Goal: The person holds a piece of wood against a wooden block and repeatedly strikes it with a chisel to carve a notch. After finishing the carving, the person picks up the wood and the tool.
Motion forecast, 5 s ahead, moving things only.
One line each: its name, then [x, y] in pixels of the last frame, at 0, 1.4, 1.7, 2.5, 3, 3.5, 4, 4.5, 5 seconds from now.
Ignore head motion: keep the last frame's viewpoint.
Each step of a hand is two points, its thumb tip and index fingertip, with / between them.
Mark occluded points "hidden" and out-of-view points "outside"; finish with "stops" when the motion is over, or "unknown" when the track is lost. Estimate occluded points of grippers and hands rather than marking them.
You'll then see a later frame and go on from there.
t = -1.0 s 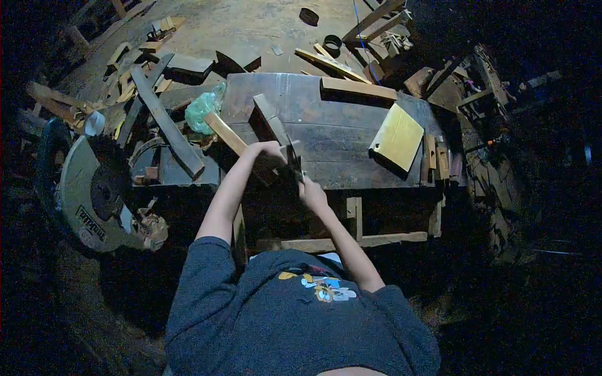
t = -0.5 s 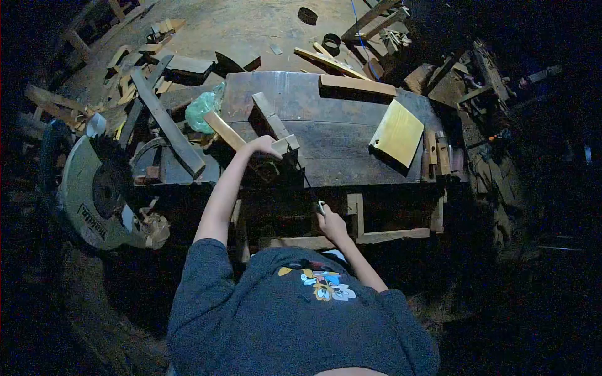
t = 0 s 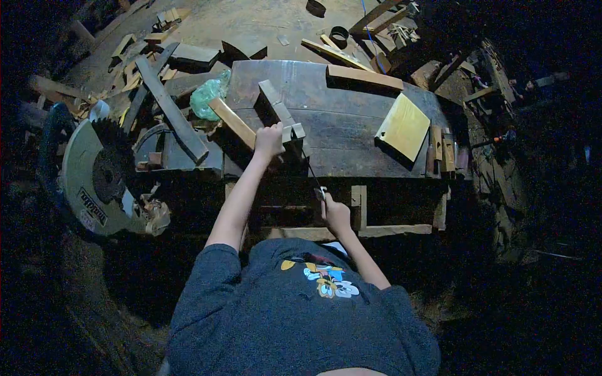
hand saw: [313, 175] [300, 148] [297, 141] [305, 158] [300, 150] [297, 141] [290, 129] [288, 126] [293, 130]
left hand: [281, 146]/[278, 130] [283, 142]/[276, 130] [283, 145]/[276, 132] [278, 138]/[277, 132] [279, 133]/[278, 131] [281, 134]/[280, 134] [278, 140]/[276, 131] [279, 145]/[275, 132] [284, 147]/[279, 133]
right hand: [323, 202]/[327, 199] [309, 177]/[312, 174] [307, 168]/[311, 169] [314, 190]/[317, 185] [312, 182]/[316, 182] [307, 170]/[311, 169] [301, 158]/[306, 158] [300, 156]/[305, 158] [303, 164]/[307, 163]

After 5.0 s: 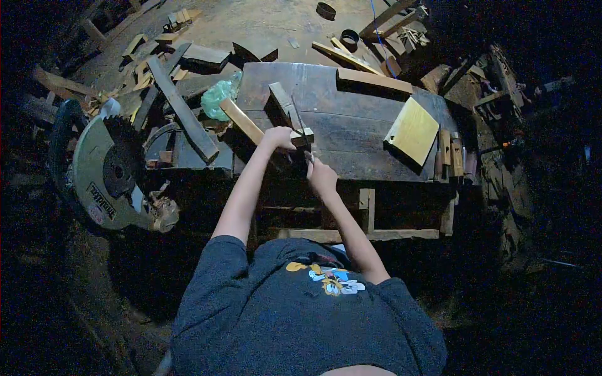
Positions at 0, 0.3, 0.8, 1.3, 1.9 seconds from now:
hand saw: [303, 132] [312, 158] [318, 155] [326, 181] [307, 145]
right hand: [312, 166]/[316, 165] [320, 191]/[324, 187] [332, 184]/[334, 178] [341, 209]/[342, 203] [322, 181]/[325, 177]

